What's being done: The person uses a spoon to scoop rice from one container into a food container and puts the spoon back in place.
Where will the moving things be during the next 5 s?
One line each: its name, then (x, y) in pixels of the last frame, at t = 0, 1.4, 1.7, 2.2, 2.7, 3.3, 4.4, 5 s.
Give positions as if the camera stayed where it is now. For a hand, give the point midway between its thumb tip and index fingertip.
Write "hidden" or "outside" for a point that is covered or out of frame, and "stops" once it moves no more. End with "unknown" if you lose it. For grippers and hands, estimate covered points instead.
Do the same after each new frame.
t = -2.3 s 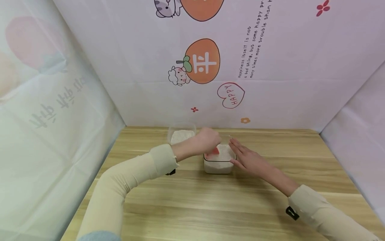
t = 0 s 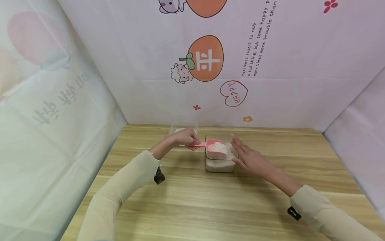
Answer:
pink plastic scoop: (213, 146) (199, 135) (192, 133) (180, 128) (172, 126) stops
left hand: (203, 145) (187, 138) (181, 137) (171, 134) (164, 131) (162, 131) (165, 129) (165, 129)

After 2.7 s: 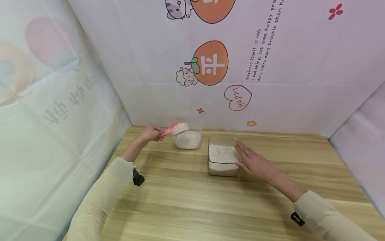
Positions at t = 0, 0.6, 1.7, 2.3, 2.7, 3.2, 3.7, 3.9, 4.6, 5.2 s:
left hand: (168, 133) (166, 133) (169, 131) (169, 131) (170, 132) (172, 132) (174, 132) stops

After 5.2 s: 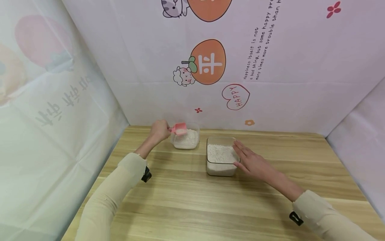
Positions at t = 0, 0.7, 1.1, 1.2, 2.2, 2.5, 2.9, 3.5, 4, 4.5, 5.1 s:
pink plastic scoop: (179, 129) (180, 130) (180, 132) (180, 131) (181, 135) (186, 133) (202, 137) (216, 144) (222, 151) stops
left hand: (174, 132) (172, 133) (173, 133) (173, 133) (174, 135) (179, 135) (194, 139) (207, 144) (217, 146) (220, 148) (216, 147)

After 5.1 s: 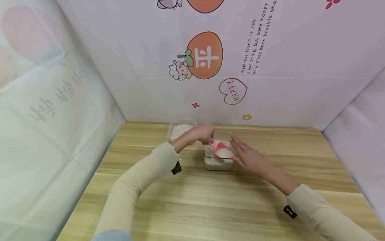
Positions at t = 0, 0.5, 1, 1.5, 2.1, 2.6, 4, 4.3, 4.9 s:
pink plastic scoop: (220, 148) (216, 147) (211, 144) (207, 139) (199, 135) (187, 132) (169, 131) stops
left hand: (213, 143) (206, 144) (200, 144) (196, 142) (188, 139) (177, 138) (162, 136) stops

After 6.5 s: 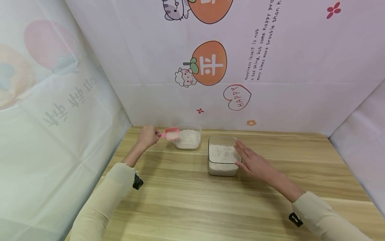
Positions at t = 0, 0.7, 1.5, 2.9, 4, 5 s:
pink plastic scoop: (170, 134) (170, 132) (172, 131) (174, 129) (206, 135) (220, 147)
left hand: (163, 137) (163, 135) (165, 134) (169, 132) (196, 139) (221, 148)

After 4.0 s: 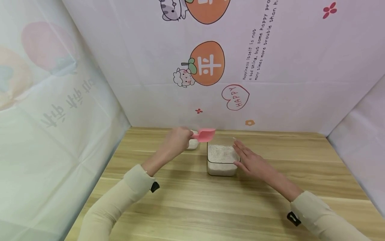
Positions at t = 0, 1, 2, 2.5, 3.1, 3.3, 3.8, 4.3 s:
pink plastic scoop: (204, 135) (219, 147) (215, 154) (217, 155) (218, 153) (218, 152) (216, 151) (213, 148)
left hand: (194, 139) (220, 148) (212, 148) (213, 149) (210, 151) (209, 151) (207, 150) (203, 150)

